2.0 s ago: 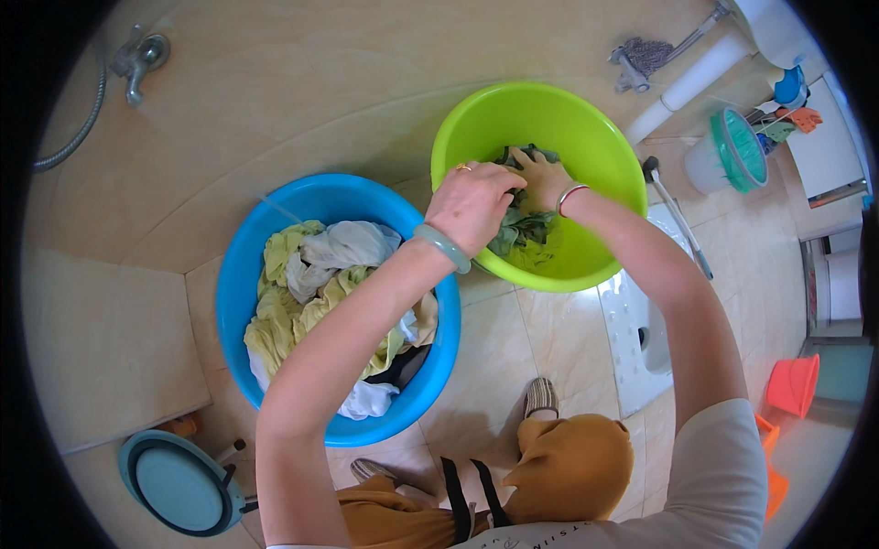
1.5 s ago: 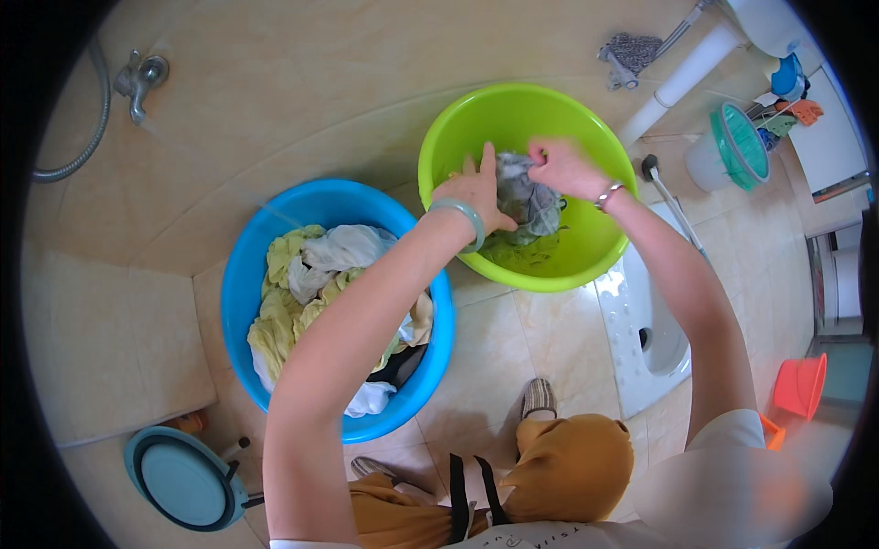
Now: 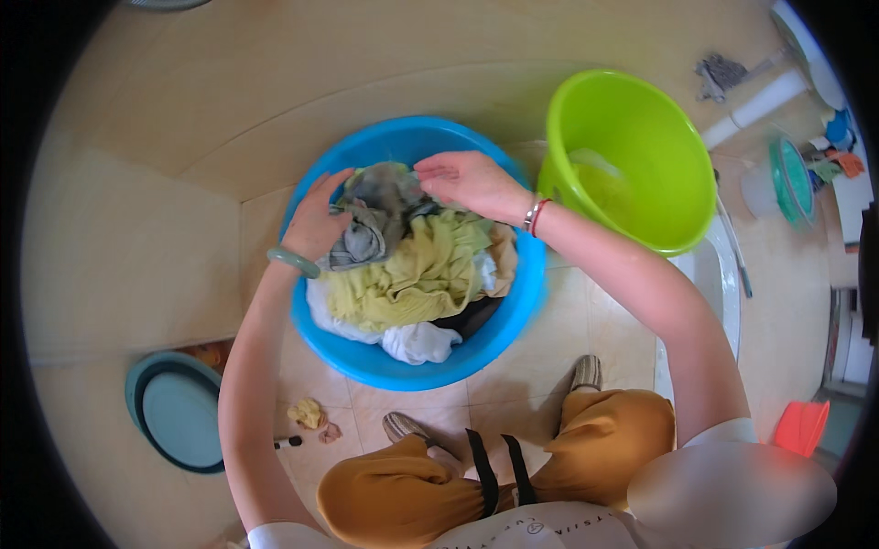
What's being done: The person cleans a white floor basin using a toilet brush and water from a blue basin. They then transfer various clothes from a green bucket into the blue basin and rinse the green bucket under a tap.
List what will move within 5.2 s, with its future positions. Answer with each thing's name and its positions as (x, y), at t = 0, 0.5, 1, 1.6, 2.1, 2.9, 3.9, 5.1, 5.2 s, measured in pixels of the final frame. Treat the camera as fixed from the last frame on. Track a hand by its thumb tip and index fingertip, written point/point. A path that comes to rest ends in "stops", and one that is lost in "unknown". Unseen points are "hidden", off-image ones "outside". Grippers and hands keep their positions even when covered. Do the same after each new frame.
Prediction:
bright yellow garment: (626, 212) (626, 212) (605, 215) (720, 125) (492, 66) (466, 220) (473, 236) stops
tan strappy garment: hidden hidden hidden (613, 193) hidden hidden (583, 207) (459, 64) (404, 170)
left hand: (353, 204)/(355, 169) (610, 173)/(605, 162) (594, 177)/(599, 158) (647, 119)/(626, 97) (289, 9)/outside (464, 265)/(461, 215) (584, 159)/(597, 151) (365, 37)/(443, 32) (357, 140)/(387, 130)
right hand: (434, 181)/(428, 174) (607, 169)/(607, 175) (595, 209)/(598, 201) (742, 61)/(739, 58) unknown

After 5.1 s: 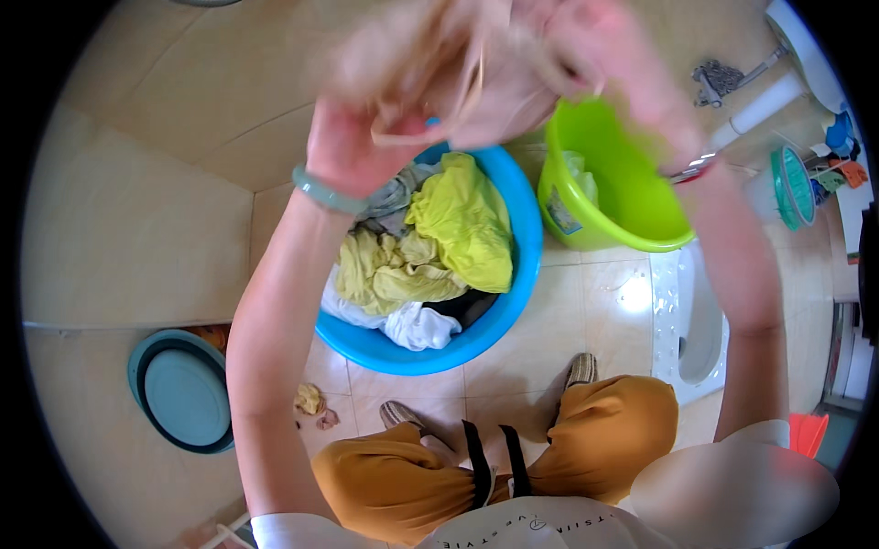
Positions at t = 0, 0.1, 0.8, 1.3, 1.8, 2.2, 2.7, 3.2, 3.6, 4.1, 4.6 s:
tan strappy garment: (460, 69) (411, 161) (431, 238) (419, 212) stops
white garment: (581, 178) (581, 178) (581, 178) (582, 211) (587, 194) (658, 92) (454, 75) (440, 179) (422, 180) (421, 171) (421, 179)
left hand: (381, 43)/(447, 40) (370, 133)/(397, 125) (418, 217)/(421, 193) (590, 189)/(584, 176) (580, 178)/(590, 135) (644, 82)/(627, 68) (429, 72)/(416, 20) (447, 214)/(450, 179) (428, 195)/(424, 181) (419, 190)/(416, 173) (578, 187)/(573, 182)
right hand: (523, 14)/(528, 30) (446, 133)/(463, 133) (496, 221)/(474, 216) (590, 183)/(598, 187) (598, 150)/(599, 156) (742, 67)/(723, 49) (523, 117)/(507, 80) (456, 218)/(456, 183) (434, 196)/(430, 183) (441, 191)/(436, 176) (600, 171)/(597, 173)

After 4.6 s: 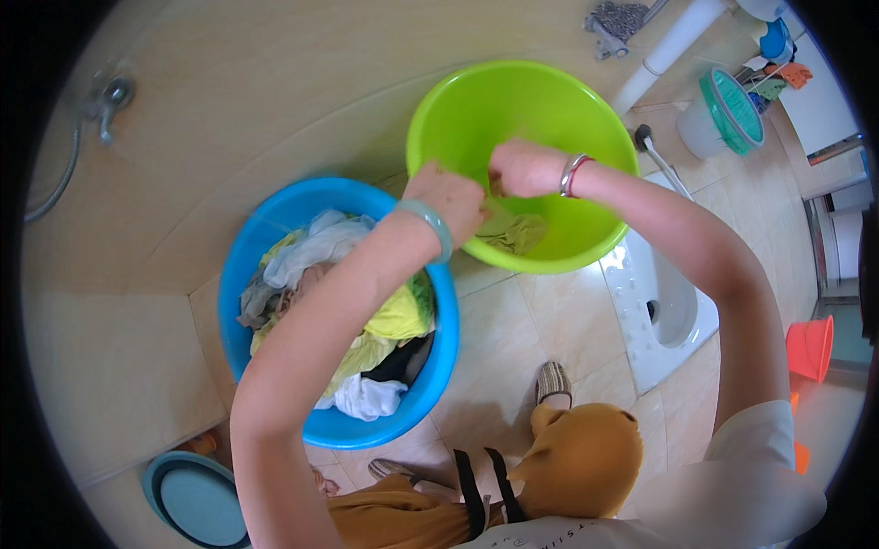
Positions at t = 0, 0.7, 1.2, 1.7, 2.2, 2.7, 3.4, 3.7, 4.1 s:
lime green plastic bucket: (523, 167) (523, 167) (523, 167) (523, 167) (523, 167) (523, 167) (499, 166) (397, 193) (268, 251)
small pale pink garment: (510, 231) (515, 225) (535, 120) (312, 307) (366, 337) (387, 332) stops
left hand: (476, 214)/(471, 206) (492, 220)/(497, 199) (516, 158)/(467, 90) (301, 293)/(300, 250) (385, 376)/(358, 322) (384, 317)/(364, 280) (411, 204)/(397, 187) (298, 259)/(316, 246) (206, 284)/(201, 263)
right hand: (501, 181)/(499, 184) (517, 218)/(524, 213) (559, 61)/(556, 70) (349, 272)/(354, 260) (410, 355)/(371, 334) (413, 313)/(384, 285) (613, 113)/(613, 79) outside (248, 59)/(260, 43)

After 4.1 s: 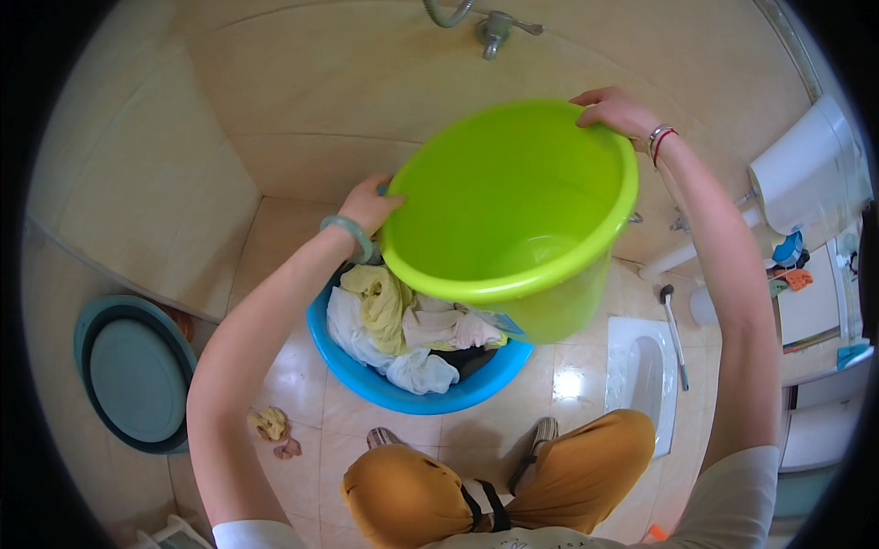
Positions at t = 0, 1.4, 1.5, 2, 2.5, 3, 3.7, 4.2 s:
lime green plastic bucket: (511, 214) (486, 196) (484, 194) (481, 189) (481, 186) (483, 182) (496, 181) (506, 185)
left hand: (401, 195)/(390, 178) (394, 170)/(390, 169) (392, 168)/(389, 167) (387, 163)/(386, 161) (421, 147)/(433, 108) (403, 165)/(400, 127) (405, 165)/(397, 144) (416, 168)/(412, 134)
right hand: (584, 121)/(572, 110) (532, 95)/(524, 90) (531, 93)/(522, 88) (529, 89)/(518, 85) (530, 86)/(521, 82) (530, 82)/(521, 78) (549, 83)/(541, 77) (566, 89)/(559, 81)

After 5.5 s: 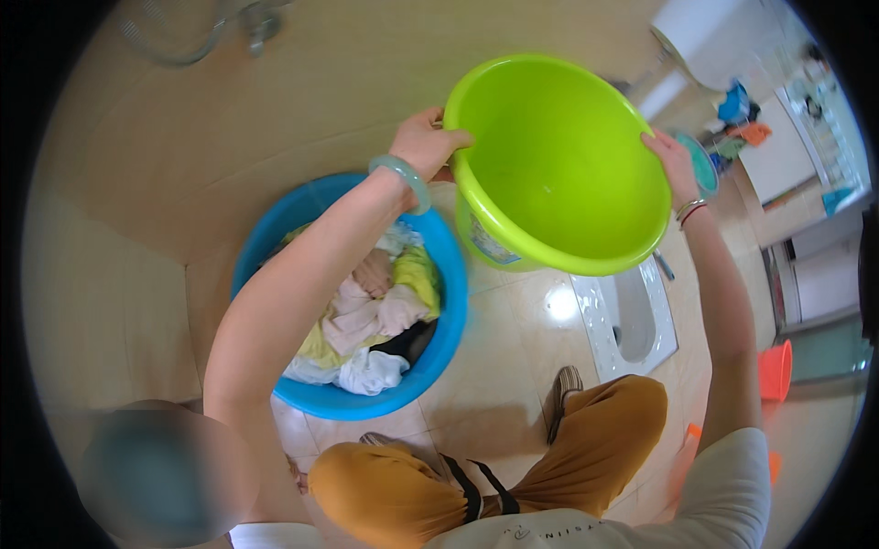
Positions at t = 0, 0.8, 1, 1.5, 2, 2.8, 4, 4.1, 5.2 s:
lime green plastic bucket: (556, 166) (590, 249) (608, 249) (610, 238) (592, 226) (601, 215) (582, 239) (588, 239) (615, 250)
left hand: (470, 135)/(466, 120) (622, 203)/(611, 186) (626, 211)/(623, 186) (635, 208)/(633, 184) (597, 202)/(595, 174) (593, 167)/(591, 148) (586, 274)/(588, 272) (597, 276)/(600, 275) (565, 208)/(573, 170)
right hand: (643, 134)/(635, 132) (617, 277)/(611, 275) (621, 293)/(610, 291) (576, 243)/(575, 229) (518, 220)/(496, 217) (555, 209)/(525, 203) (500, 261)/(494, 247) (507, 259)/(500, 244) (535, 237)/(533, 249)

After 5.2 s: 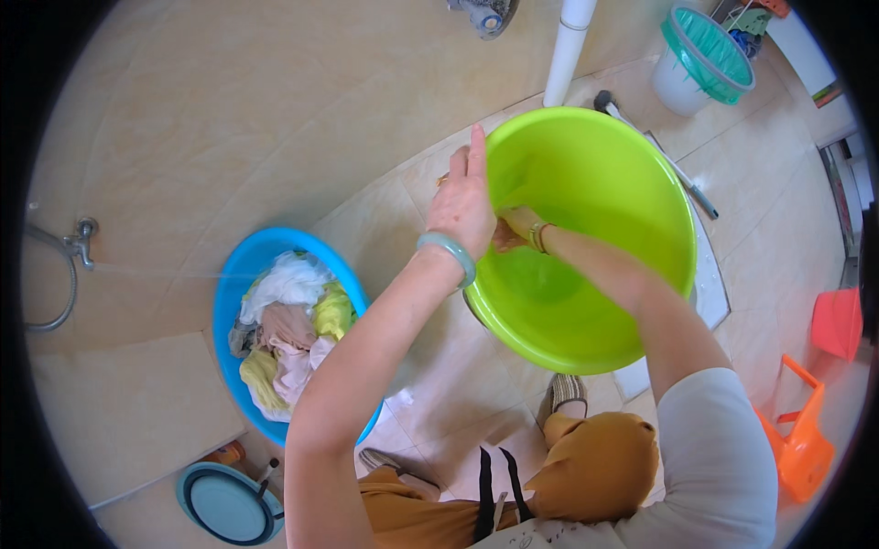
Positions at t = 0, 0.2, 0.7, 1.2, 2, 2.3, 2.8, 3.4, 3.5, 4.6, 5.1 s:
lime green plastic bucket: (577, 240) (569, 241) (571, 234) (607, 265) (576, 238) (522, 246) (573, 240) (586, 229) (580, 228) (600, 219) (584, 242)
left hand: (477, 193)/(472, 129) (463, 198)/(455, 139) (466, 195)/(451, 158) (514, 255)/(499, 202) (482, 212)/(478, 153) (523, 302)/(535, 248) (512, 363)/(526, 342) (535, 353)/(539, 340) (546, 355)/(546, 348) (545, 329)/(539, 327) (528, 366)/(538, 349)
right hand: (500, 207)/(499, 226) (508, 184)/(497, 199) (637, 167)/(646, 132) (569, 234)/(570, 223) (562, 277)/(552, 265) (487, 223)/(499, 183) (481, 215)/(495, 183) (568, 206)/(554, 191) (545, 197)/(534, 182) (610, 255)/(602, 229) (529, 231)/(524, 217)

